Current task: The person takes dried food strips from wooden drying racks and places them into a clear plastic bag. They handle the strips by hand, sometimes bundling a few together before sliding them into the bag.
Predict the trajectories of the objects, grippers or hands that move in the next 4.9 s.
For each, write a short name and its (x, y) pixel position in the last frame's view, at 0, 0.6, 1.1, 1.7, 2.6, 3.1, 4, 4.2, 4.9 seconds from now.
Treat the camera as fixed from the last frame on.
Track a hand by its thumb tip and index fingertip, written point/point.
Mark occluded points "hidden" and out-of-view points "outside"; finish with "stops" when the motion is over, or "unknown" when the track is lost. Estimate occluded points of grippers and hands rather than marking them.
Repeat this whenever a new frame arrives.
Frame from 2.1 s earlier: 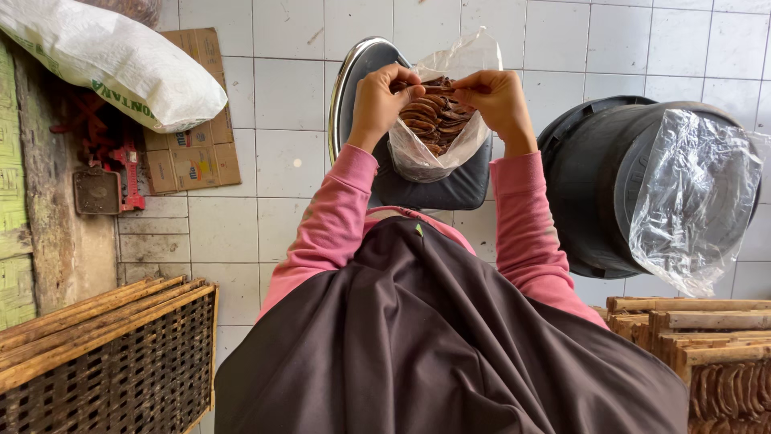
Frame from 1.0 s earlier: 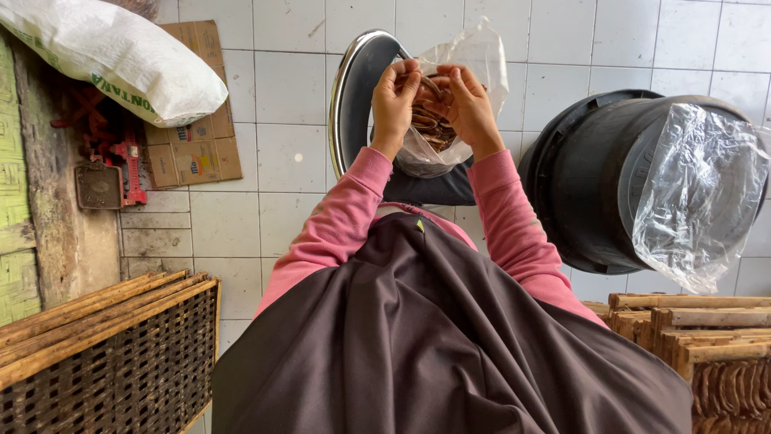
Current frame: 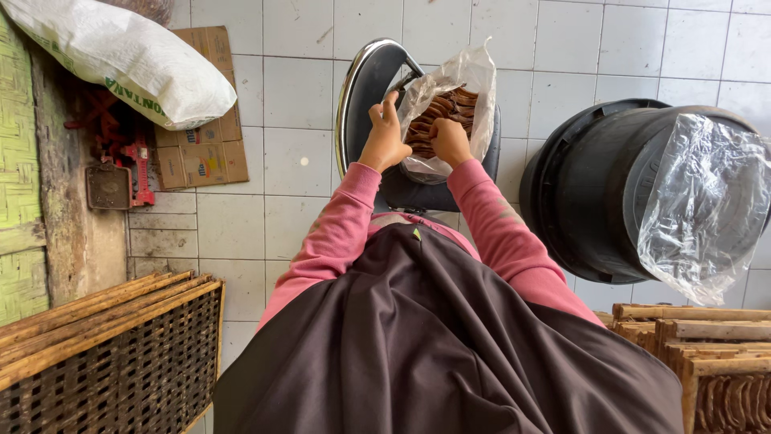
clear plastic bag of dried strips: (448, 118) (435, 135) (431, 109) stops
left hand: (404, 148)/(392, 92) (419, 150)/(397, 105) (540, 284)/(561, 255) outside outside outside outside outside outside
right hand: (436, 136)/(432, 134) (410, 166)/(407, 156) (530, 288)/(542, 277) outside outside outside outside outside outside

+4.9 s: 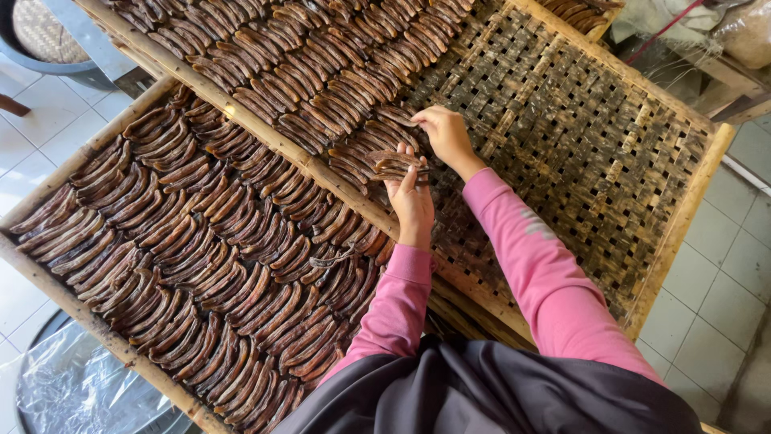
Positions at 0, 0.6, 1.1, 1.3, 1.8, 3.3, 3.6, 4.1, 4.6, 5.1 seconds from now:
bunch of dried brown strips: (400, 168) (397, 170) (404, 183) (406, 241) outside outside outside outside outside outside
left hand: (409, 166)/(390, 151) (414, 169)/(389, 153) (404, 180)/(401, 169) (412, 229)/(406, 221) outside outside outside outside outside outside
right hand: (422, 121)/(415, 118) (417, 135)/(403, 127) (428, 183)/(417, 174) (443, 265)/(436, 257) outside outside outside outside outside outside

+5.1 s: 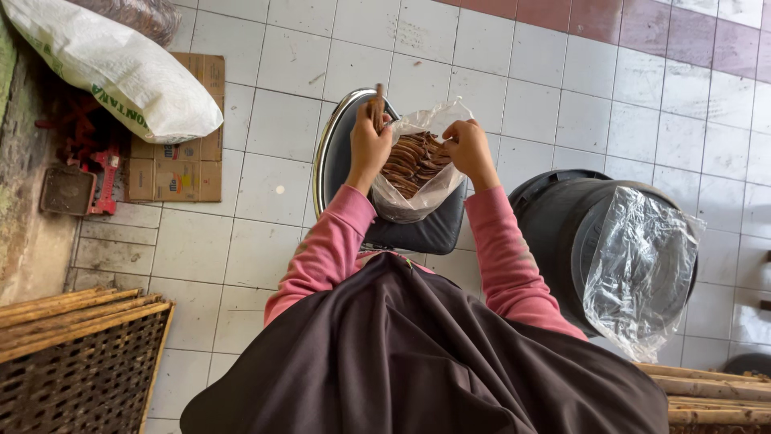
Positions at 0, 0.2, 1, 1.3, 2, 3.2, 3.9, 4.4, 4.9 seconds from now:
clear plastic bag of dried strips: (419, 164) (420, 166) (428, 150) stops
bunch of dried brown strips: (377, 111) (389, 113) (377, 112) (392, 132) (405, 120) (424, 173) (409, 127) (388, 126) (390, 126)
left hand: (392, 122)/(382, 107) (403, 135)/(390, 113) (393, 116)/(386, 111) (407, 141)/(402, 127) (420, 131)/(417, 118) (429, 180)/(426, 166) (423, 139)/(417, 122) (405, 131)/(394, 113) (404, 130)/(393, 109)
right hand: (447, 144)/(445, 138) (431, 151)/(431, 143) (406, 145)/(419, 126) (433, 134)/(430, 135) (441, 120)/(442, 119) (431, 171)/(429, 164) (439, 131)/(431, 137) (440, 126)/(432, 123) (442, 162)/(442, 160)

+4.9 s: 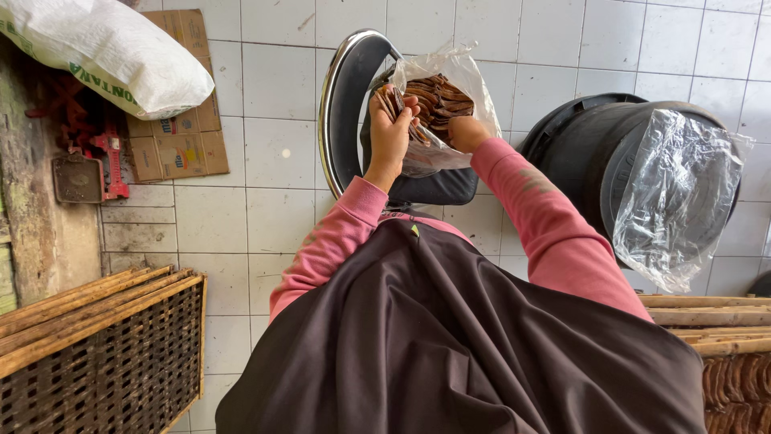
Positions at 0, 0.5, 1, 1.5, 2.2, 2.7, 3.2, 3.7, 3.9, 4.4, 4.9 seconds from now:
bunch of dried brown strips: (393, 105) (400, 90) (368, 89) (410, 89) (404, 87) (360, 95) (382, 95) (382, 96) (379, 98) (363, 100) (379, 102)
left hand: (408, 108)/(395, 87) (416, 96)/(405, 83) (378, 88)/(369, 76) (415, 94)/(419, 78) (409, 93)/(408, 80) (377, 88)/(367, 77) (392, 99)/(385, 76) (393, 98)/(387, 82) (387, 97)/(379, 78) (377, 94)/(375, 81) (352, 96)/(380, 76)
right hand: (453, 140)/(452, 138) (420, 100)/(418, 98) (422, 111)/(415, 99) (427, 117)/(430, 121) (432, 75)/(412, 85) (426, 118)/(424, 111) (430, 118)/(427, 118) (420, 92)/(406, 102) (412, 98)/(411, 91) (430, 117)/(428, 117) (390, 116)/(389, 102)

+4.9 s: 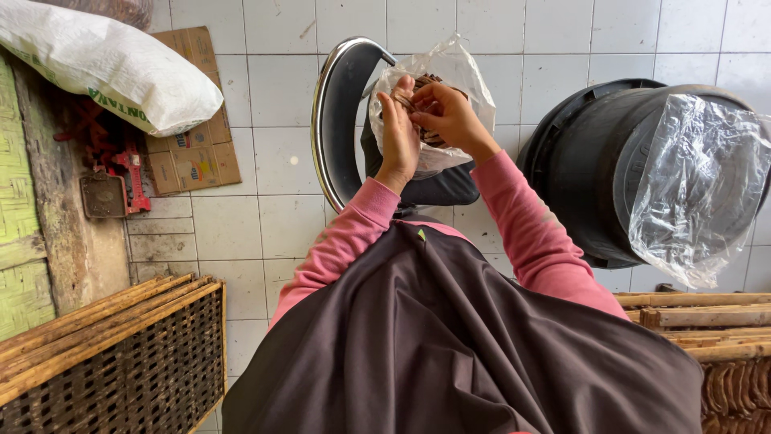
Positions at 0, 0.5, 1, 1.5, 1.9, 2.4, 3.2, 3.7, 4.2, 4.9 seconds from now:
bunch of dried brown strips: (406, 101) (447, 128) hidden hidden hidden hidden hidden hidden hidden hidden
left hand: (379, 95)/(408, 75) (383, 115)/(380, 100) (453, 135)/(453, 117) outside/(591, 432) outside outside outside outside outside outside
right hand: (417, 116)/(416, 102) (448, 128)/(449, 124) (435, 151)/(435, 146) (580, 418)/(574, 360) outside outside outside outside outside outside

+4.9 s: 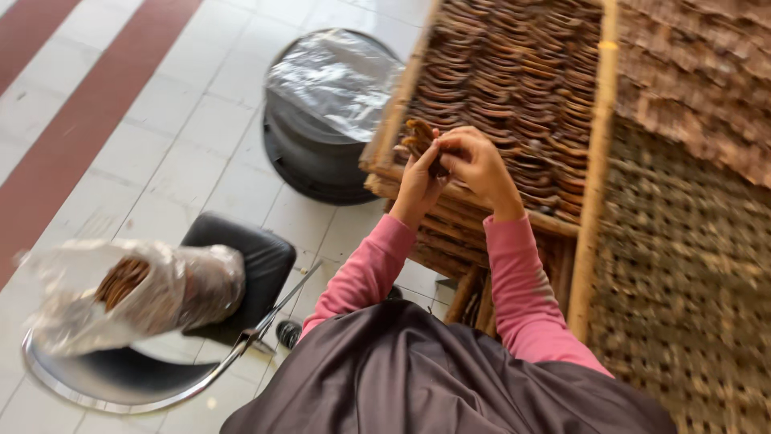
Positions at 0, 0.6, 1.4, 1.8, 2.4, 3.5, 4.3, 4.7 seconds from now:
bunch of dried brown strips: (422, 145) (228, 219) (120, 382) (120, 389) (132, 375) (131, 389) (137, 387) (143, 388)
left hand: (433, 144)/(434, 133) (226, 201)/(220, 187) (130, 363)/(116, 364) (130, 370)/(117, 373) (157, 359)/(144, 362) (152, 369)/(137, 373) (158, 369)/(149, 373) (164, 369)/(153, 373)
right hand: (443, 155)/(440, 141) (261, 193)/(246, 191) (173, 317)/(168, 313) (186, 332)/(181, 333) (210, 316)/(204, 313) (208, 315)/(202, 315) (212, 329)/(196, 328) (212, 331)/(199, 334)

